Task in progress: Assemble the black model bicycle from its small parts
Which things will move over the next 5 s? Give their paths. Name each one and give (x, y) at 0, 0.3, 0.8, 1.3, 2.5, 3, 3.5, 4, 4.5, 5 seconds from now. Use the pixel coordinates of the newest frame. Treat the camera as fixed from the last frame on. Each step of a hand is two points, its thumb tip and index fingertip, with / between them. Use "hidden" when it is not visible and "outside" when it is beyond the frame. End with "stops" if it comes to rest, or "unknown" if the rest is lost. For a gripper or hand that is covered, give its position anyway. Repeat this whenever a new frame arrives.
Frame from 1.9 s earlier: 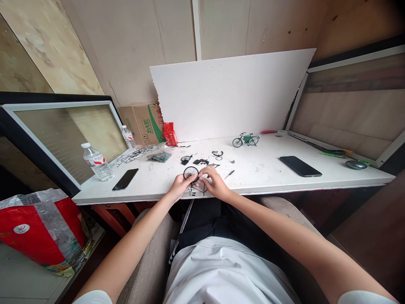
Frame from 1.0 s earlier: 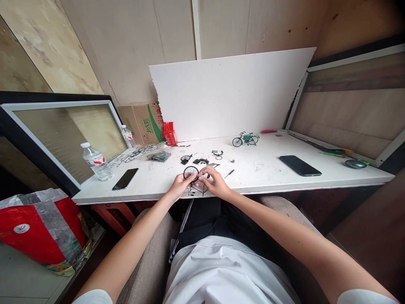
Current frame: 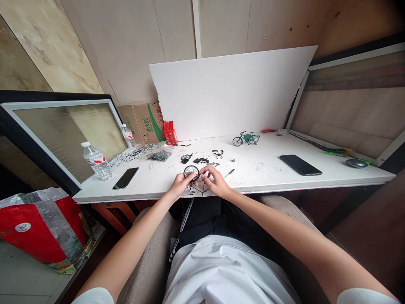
black model bicycle frame with wheel: (194, 178) (194, 178) (194, 178) (194, 179) (194, 178) (194, 178) (194, 178) (195, 178) (195, 177) (193, 167)
left hand: (197, 173)/(199, 175) (197, 173)/(199, 176) (197, 174)/(199, 176) (197, 175)/(200, 175) (197, 175)/(198, 177) (198, 176)/(199, 176) (197, 175)/(199, 176) (194, 170)/(197, 174) (194, 171)/(197, 172) (195, 165)/(196, 164)

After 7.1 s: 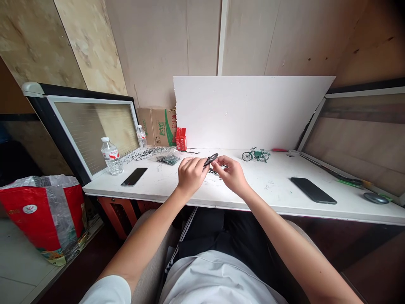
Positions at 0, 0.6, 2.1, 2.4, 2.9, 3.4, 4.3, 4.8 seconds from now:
black model bicycle frame with wheel: (210, 161) (211, 161) (215, 160) (217, 159) (219, 158) (212, 157) (215, 158) (218, 159)
left hand: (207, 164)/(208, 161) (209, 165)/(213, 159) (211, 165)/(217, 156) (212, 164)/(218, 155) (211, 164)/(217, 155) (208, 162)/(211, 154) (211, 165)/(214, 156) (212, 166)/(217, 158)
right hand: (212, 162)/(213, 166) (215, 158)/(215, 167) (219, 161)/(218, 167) (221, 159)/(219, 168) (220, 156)/(222, 168) (215, 159)/(216, 159) (217, 160)/(219, 163) (220, 163)/(220, 167)

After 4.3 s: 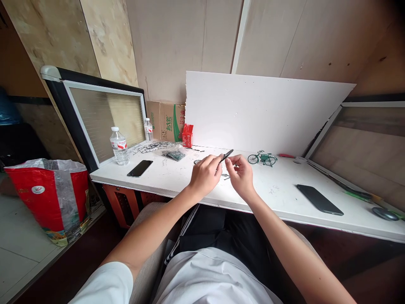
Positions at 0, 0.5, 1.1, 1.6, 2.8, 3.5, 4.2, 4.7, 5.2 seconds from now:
black model bicycle frame with wheel: (225, 157) (227, 159) (226, 160) (225, 160) (224, 163) (225, 165) (225, 164) (229, 168) (226, 169)
left hand: (220, 164)/(224, 155) (221, 165)/(226, 158) (222, 165)/(227, 158) (220, 166)/(226, 158) (222, 165)/(222, 170) (225, 167)/(224, 170) (223, 168)/(226, 166) (227, 173)/(229, 170) (231, 169)/(229, 165)
right hand: (227, 159)/(228, 163) (229, 163)/(229, 166) (230, 161)/(230, 169) (226, 161)/(228, 171) (228, 160)/(232, 153) (228, 161)/(221, 159) (228, 167)/(223, 162) (231, 171)/(226, 169) (236, 162)/(233, 151)

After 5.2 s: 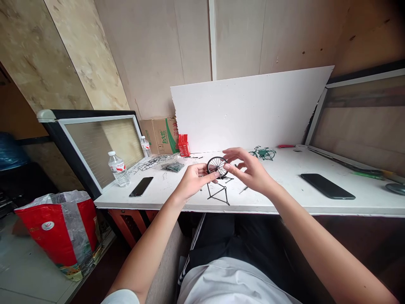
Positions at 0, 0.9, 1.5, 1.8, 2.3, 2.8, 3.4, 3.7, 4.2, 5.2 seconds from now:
black model bicycle frame with wheel: (218, 175) (215, 172) (213, 171) (213, 172) (213, 171) stops
left hand: (222, 174)/(221, 169) (221, 172)/(217, 165) (220, 170)/(217, 164) (220, 170)/(218, 164) (221, 170)/(218, 164) (220, 170)/(218, 165) (220, 168)/(219, 164) (219, 168)/(218, 165) (216, 172)/(213, 159) (212, 170)/(212, 164)
right hand: (225, 166)/(222, 155) (222, 173)/(220, 172) (222, 172)/(221, 171) (223, 173)/(221, 171) (223, 173)/(220, 171) (222, 174)/(220, 172) (223, 172)/(219, 170) (222, 171)/(219, 163) (218, 172)/(216, 169) (219, 171)/(218, 160)

